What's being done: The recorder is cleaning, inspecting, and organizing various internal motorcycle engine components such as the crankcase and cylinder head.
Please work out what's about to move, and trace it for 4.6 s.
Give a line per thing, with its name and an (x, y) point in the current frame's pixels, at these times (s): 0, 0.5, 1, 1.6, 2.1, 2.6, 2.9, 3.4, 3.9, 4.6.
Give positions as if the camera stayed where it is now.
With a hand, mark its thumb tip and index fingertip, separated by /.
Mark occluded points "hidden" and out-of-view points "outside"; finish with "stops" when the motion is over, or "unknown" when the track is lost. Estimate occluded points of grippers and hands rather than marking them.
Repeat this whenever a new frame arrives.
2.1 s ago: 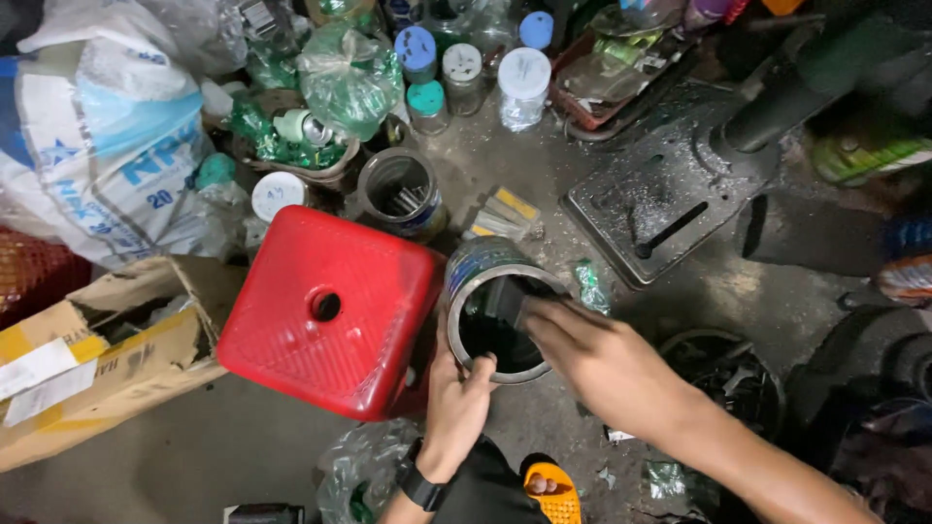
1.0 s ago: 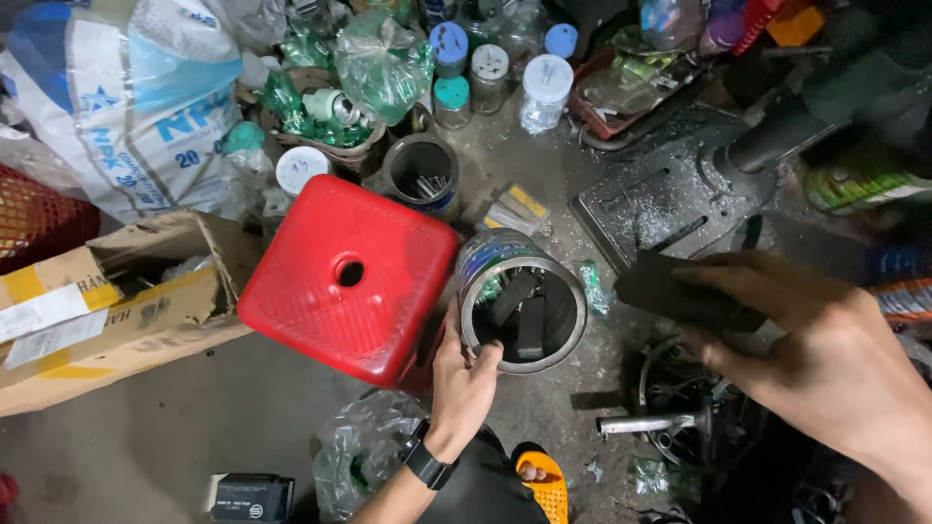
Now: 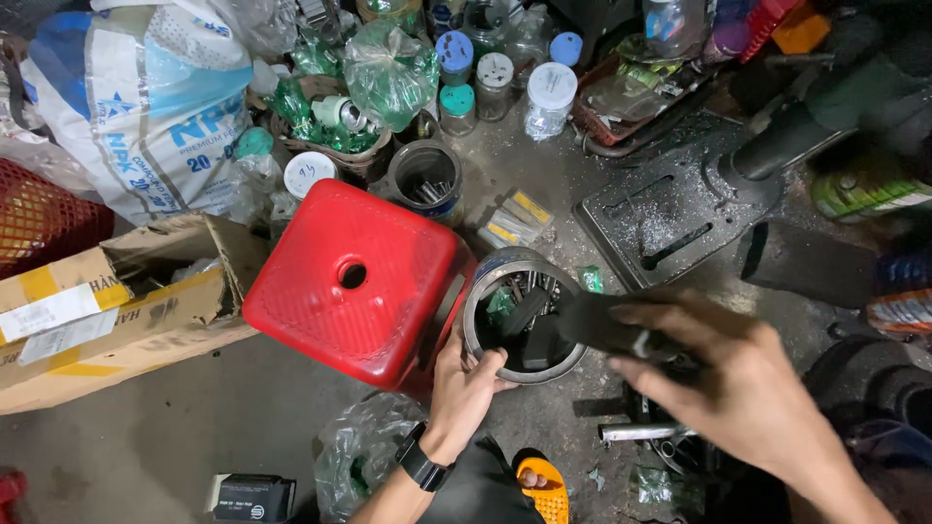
open tin can with blue label: (524, 314) (525, 307) (513, 306) (518, 324) (518, 330) (523, 332) (551, 317) (541, 327) (517, 332) (532, 325)
wide gray plastic case with hang tab: (612, 323) hidden hidden (558, 258) (640, 218) (607, 226) (358, 291) (353, 254) (375, 276) (375, 276)
narrow gray plastic case: (542, 339) hidden hidden (557, 290) (603, 239) (572, 246) (481, 284) (368, 331) stops
left hand: (499, 351)/(491, 315) (503, 349)/(476, 298) (490, 346)/(466, 293) (489, 360)/(461, 302) (487, 369)/(467, 307) (496, 366)/(477, 311) (512, 347)/(501, 330) (504, 354)/(494, 332) (488, 365)/(468, 313) (502, 364)/(479, 306)
right hand: (623, 366)/(622, 312) (527, 334)/(530, 310) (540, 331)/(534, 316) (576, 309)/(526, 237) (647, 257)/(631, 196) (611, 265)/(593, 199) (381, 318)/(332, 280) (363, 286)/(334, 248) (537, 329)/(519, 303) (532, 336)/(526, 326)

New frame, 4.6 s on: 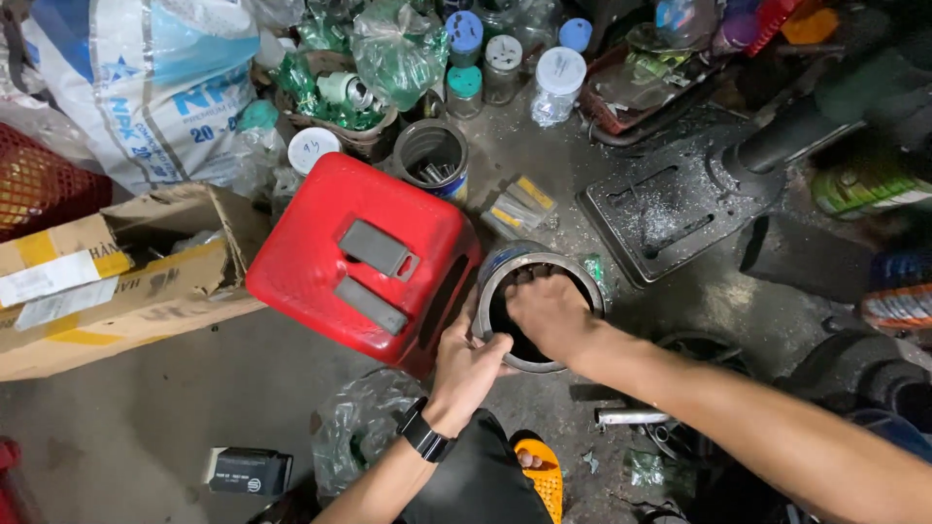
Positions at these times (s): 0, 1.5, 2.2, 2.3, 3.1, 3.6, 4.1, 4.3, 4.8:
bunch of slim gray plastic cases: hidden (674, 247) (674, 252) (677, 252) (702, 274) (510, 305) (498, 310) (509, 306) (677, 280)
left hand: (506, 340)/(484, 284) (494, 337)/(464, 282) (491, 336)/(478, 298) (491, 337)/(479, 299) (494, 335)/(474, 283) (501, 336)/(471, 276) (498, 339)/(469, 278) stops
right hand: (534, 316)/(529, 307) (659, 285)/(668, 268) (657, 293)/(663, 277) (659, 292)/(668, 281) (701, 284)/(682, 274) (551, 335)/(540, 301) (534, 335)/(521, 293) (531, 323)/(537, 283) (649, 298)/(664, 246)

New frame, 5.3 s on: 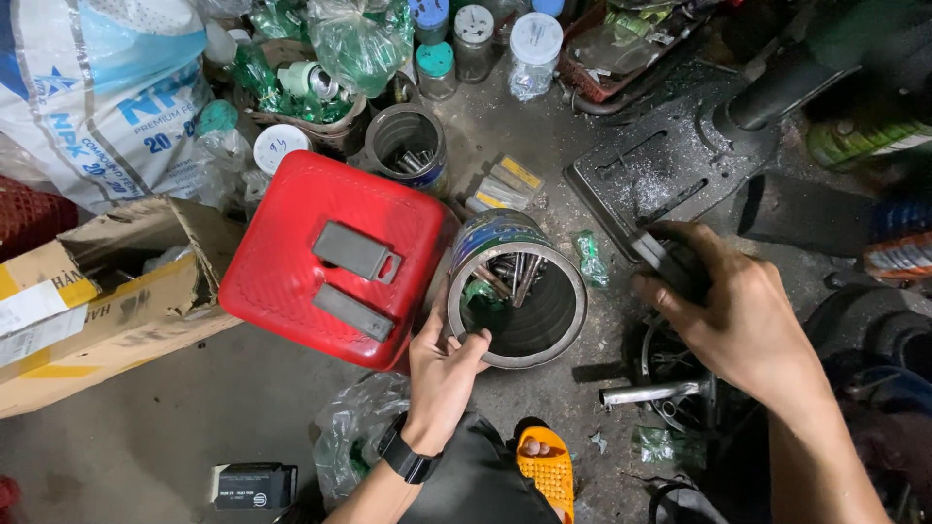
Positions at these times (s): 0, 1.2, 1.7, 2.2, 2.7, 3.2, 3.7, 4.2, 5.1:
open tin can with blue label: (513, 291) (531, 289) (518, 295) (524, 297) (533, 294) (536, 307) (534, 305) (524, 302) (570, 291)
bunch of slim gray plastic cases: (670, 265) hidden (539, 312) (688, 276) (666, 287) (644, 297) (655, 308) (565, 322) (646, 292)
small green plastic bag: (482, 295) (482, 295) (482, 295) (482, 295) (523, 298) (569, 301) (575, 319) (529, 317) (554, 287)
left hand: (484, 336)/(457, 281) (499, 339)/(473, 281) (494, 335)/(480, 289) (496, 336)/(481, 288) (504, 341)/(486, 291) (511, 345)/(485, 286) (505, 344)/(484, 295) (504, 341)/(488, 294) (543, 329)/(496, 273)
right hand: (646, 291)/(663, 236) (531, 320)/(519, 281) (551, 333)/(543, 302) (656, 279)/(653, 246) (519, 324)/(511, 297) (627, 314)/(623, 293) (632, 322)/(629, 308) (574, 343)/(558, 296) (621, 304)/(618, 295)

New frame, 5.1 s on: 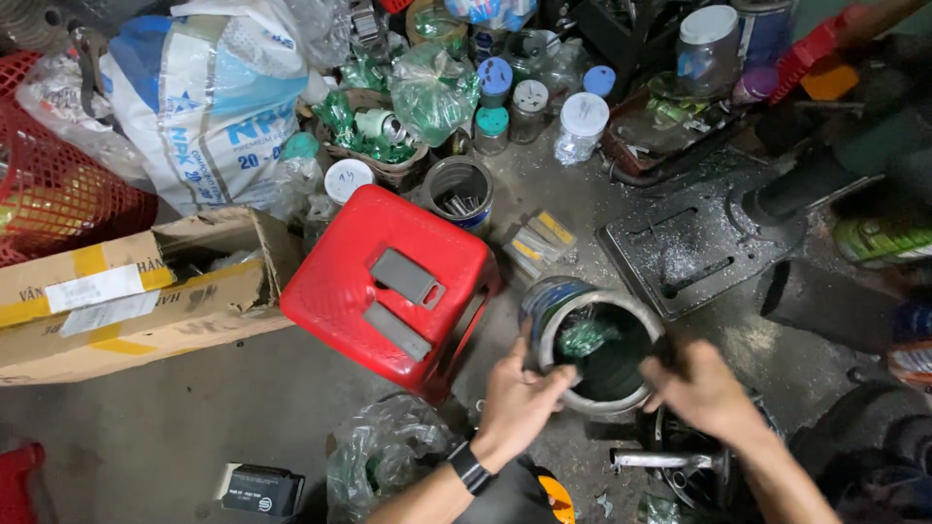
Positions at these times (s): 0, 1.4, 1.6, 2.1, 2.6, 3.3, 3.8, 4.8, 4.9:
open tin can with blue label: (594, 346) (518, 151) stops
wide gray plastic case with hang tab: (406, 278) (406, 278) (392, 272) (394, 313) (440, 236) (504, 127) (504, 127) hidden hidden
bunch of slim gray plastic cases: (667, 357) (305, 298) (299, 301) (323, 297) (462, 221) (455, 215) stops
clear bit case with yellow label: (530, 250) (530, 250) (530, 250) (530, 250) (530, 250) (530, 250) (521, 253) (532, 124) (516, 127)
left hand: (570, 376)/(530, 319) (320, 290)/(318, 278) (314, 293)/(312, 277) (336, 287)/(332, 272) (472, 212)/(471, 196) (468, 204)/(462, 188) (466, 202)/(463, 189) (465, 203)/(459, 185) (464, 201)/(458, 182)
right hand: (642, 364)/(640, 356) (435, 255)/(446, 233) (387, 295)/(399, 240) (411, 343)/(416, 289) (533, 142)/(535, 138) (512, 273)/(532, 236) (510, 281)/(543, 239) (530, 156)/(557, 125) (518, 159)/(540, 148)

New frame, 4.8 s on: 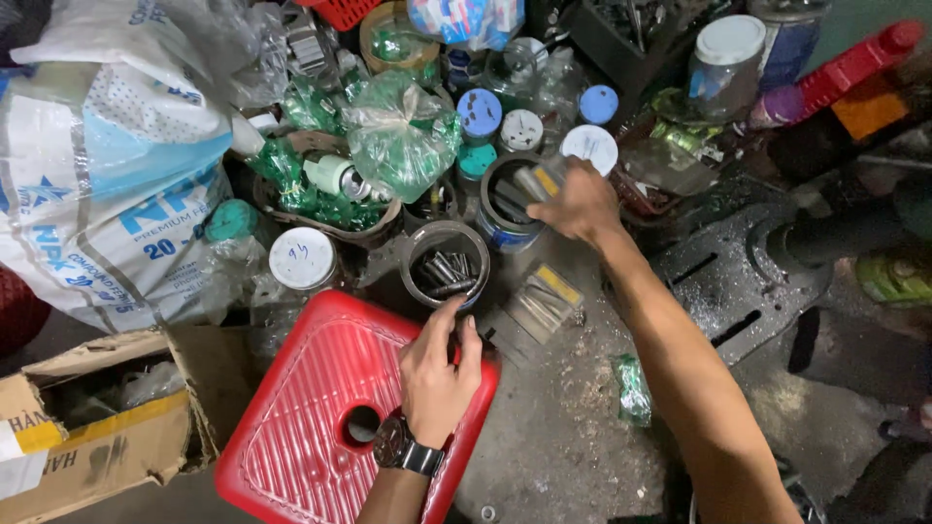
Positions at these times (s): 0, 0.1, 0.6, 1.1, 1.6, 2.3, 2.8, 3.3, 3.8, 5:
clear bit case with yellow label: (540, 180) (518, 182) (513, 192) (508, 203) (508, 203) (508, 203) (508, 203) (508, 203) (508, 203) hidden
clear bit case with yellow label: (545, 301) (545, 301) (545, 301) (532, 296) (531, 309) (521, 302) (515, 304) (543, 303) (524, 162) hidden
right hand: (534, 212)/(566, 171) (518, 212)/(543, 195) (498, 208)/(507, 185) (519, 334)/(562, 274) (536, 306)/(565, 293) (502, 332)/(535, 296) (506, 324)/(541, 290) (535, 310)/(549, 292) (518, 175)/(527, 147) (505, 183)/(512, 167)

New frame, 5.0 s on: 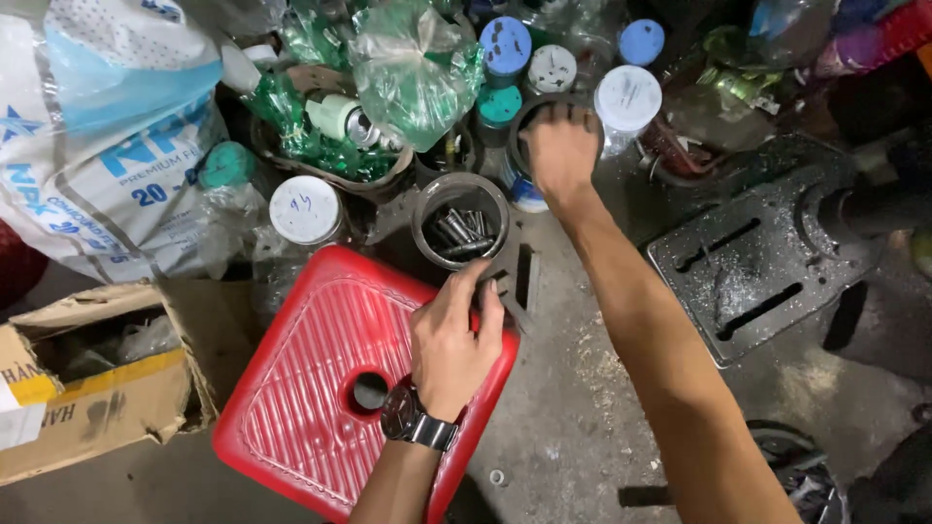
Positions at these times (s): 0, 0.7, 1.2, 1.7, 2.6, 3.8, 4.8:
bunch of slim gray plastic cases: (478, 303) (477, 304) (480, 300) (476, 304) (475, 303) (467, 297) outside
slim dark bit case: (532, 279) (546, 279) (553, 279) (545, 313) (589, 140) hidden hidden
left hand: (490, 287)/(484, 262) (491, 286)/(485, 260) (493, 289)/(486, 262) (493, 286)/(482, 259) (492, 286)/(485, 259) (481, 281)/(472, 260) outside/(669, 500)
right hand: (532, 134)/(541, 116) (567, 156)/(582, 143) (546, 301)/(553, 283) (536, 324)/(549, 286) (560, 164)/(577, 143) (562, 241)/(585, 221) (654, 489)/(650, 474)

